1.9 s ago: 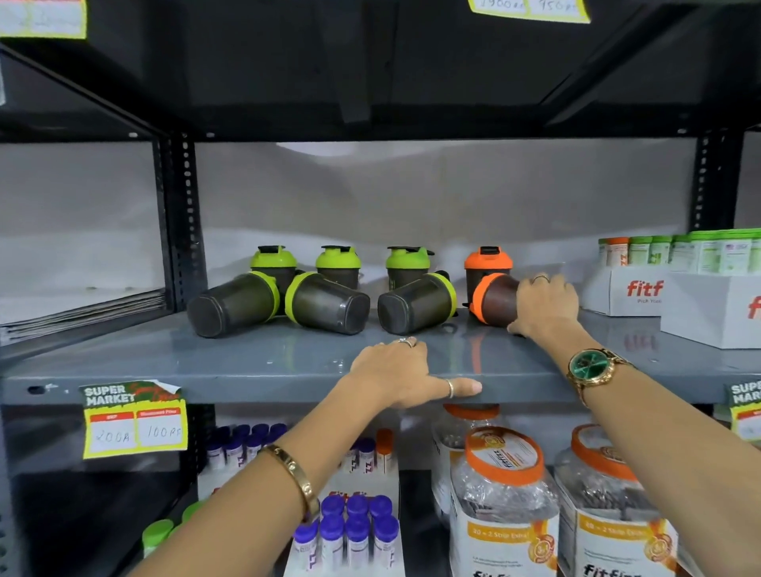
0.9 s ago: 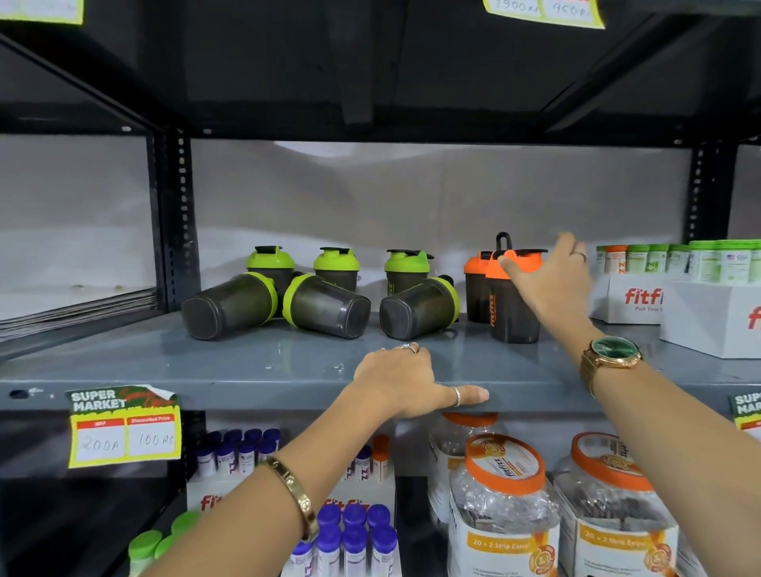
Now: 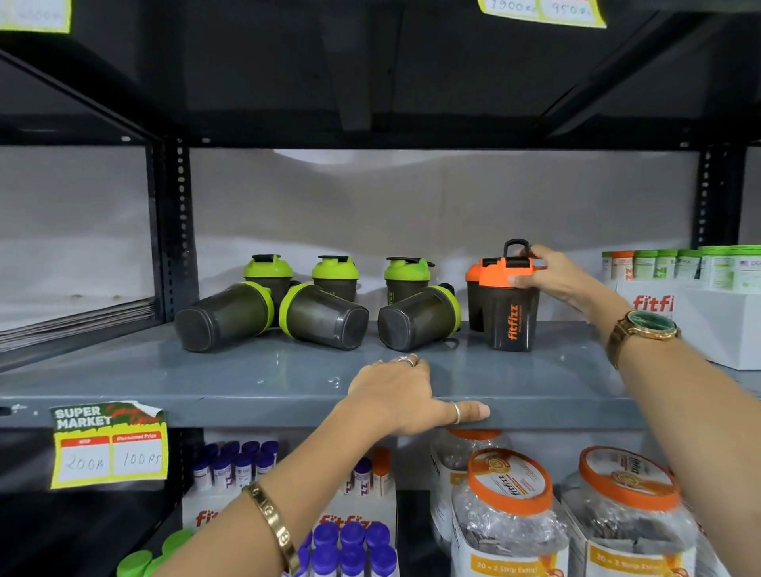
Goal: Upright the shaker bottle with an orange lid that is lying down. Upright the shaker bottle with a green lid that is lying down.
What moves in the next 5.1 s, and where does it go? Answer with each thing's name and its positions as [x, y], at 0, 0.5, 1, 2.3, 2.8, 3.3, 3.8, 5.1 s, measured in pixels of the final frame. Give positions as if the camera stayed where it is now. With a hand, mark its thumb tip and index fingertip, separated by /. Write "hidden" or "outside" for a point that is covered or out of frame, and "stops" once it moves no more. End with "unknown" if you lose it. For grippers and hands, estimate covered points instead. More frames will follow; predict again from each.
left hand: [483, 410]/[423, 368] [485, 411]/[422, 375] [426, 415]/[372, 370] [395, 413]/[348, 368] stops
right hand: [510, 280]/[511, 259] [514, 284]/[541, 246] [450, 285]/[457, 293] [405, 320]/[442, 269] [379, 267]/[431, 237] [410, 284]/[426, 257] [407, 256]/[427, 232] [422, 282]/[418, 259]

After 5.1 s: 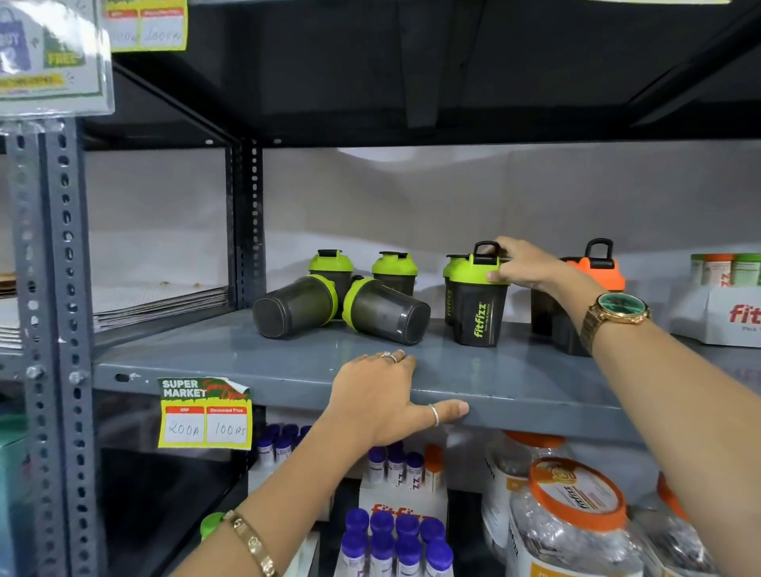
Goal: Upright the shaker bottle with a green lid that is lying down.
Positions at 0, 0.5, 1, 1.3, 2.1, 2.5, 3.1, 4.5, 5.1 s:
shaker bottle with green lid: [385, 310] [385, 310] [380, 312] [378, 310] [386, 297] [384, 299] [388, 298] [391, 293] [391, 293]
left hand: [463, 409]/[413, 359] [430, 414]/[365, 363] [380, 406]/[326, 366] [378, 406]/[329, 362] [380, 407]/[331, 361] [378, 407]/[326, 369] [376, 408]/[329, 360] [302, 412]/[262, 349] [299, 407]/[266, 346]
right hand: [487, 280]/[483, 257] [465, 242]/[452, 233] [369, 309]/[389, 295] [369, 321]/[392, 304] [374, 274]/[440, 233] [346, 248]/[403, 237] [384, 272]/[402, 250] [302, 265]/[332, 272] [273, 286]/[318, 268]

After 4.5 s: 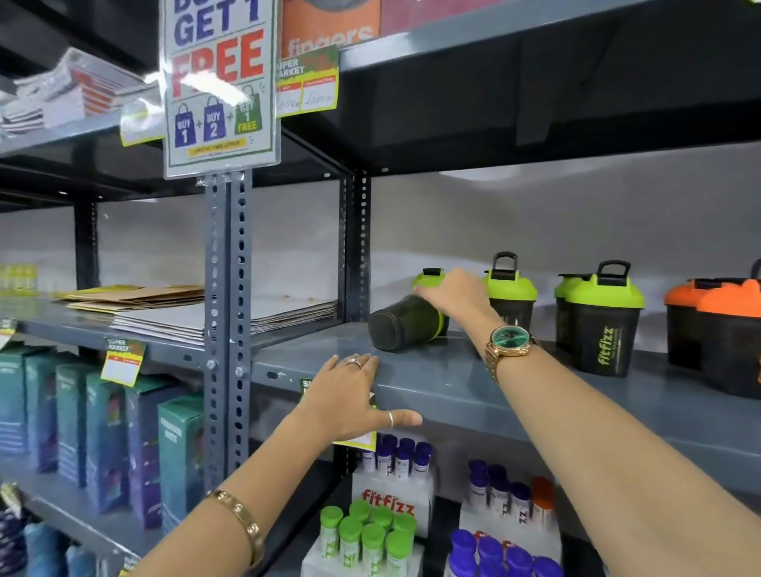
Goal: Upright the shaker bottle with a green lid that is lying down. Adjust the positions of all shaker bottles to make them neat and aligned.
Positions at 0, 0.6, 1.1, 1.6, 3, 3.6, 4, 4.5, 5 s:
left hand: [423, 423]/[379, 360] [418, 418]/[382, 358] [420, 419]/[380, 362] [420, 420]/[383, 358] [419, 419]/[379, 361] [419, 417]/[378, 366] [419, 422]/[378, 367] [417, 382]/[377, 362] [427, 342]/[373, 281]
right hand: [414, 284]/[439, 291] [385, 303]/[424, 287] [401, 327]/[433, 272] [387, 264]/[422, 240] [383, 283]/[430, 252] [410, 288]/[418, 267] [414, 288]/[417, 264] [466, 293]/[476, 248] [487, 343]/[537, 278]

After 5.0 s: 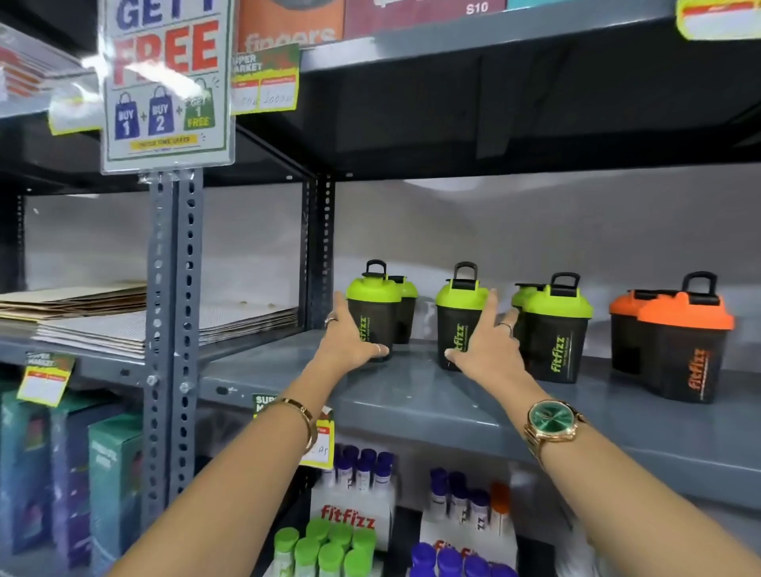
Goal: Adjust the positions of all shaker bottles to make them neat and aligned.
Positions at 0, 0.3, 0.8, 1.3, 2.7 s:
left hand: [390, 352]/[335, 289] [391, 355]/[338, 292] [391, 351]/[341, 294] [391, 352]/[343, 299] [578, 358]/[540, 338]
right hand: [449, 352]/[497, 288] [452, 352]/[494, 290] [450, 342]/[495, 292] [449, 344]/[497, 291] [638, 360]/[702, 353]

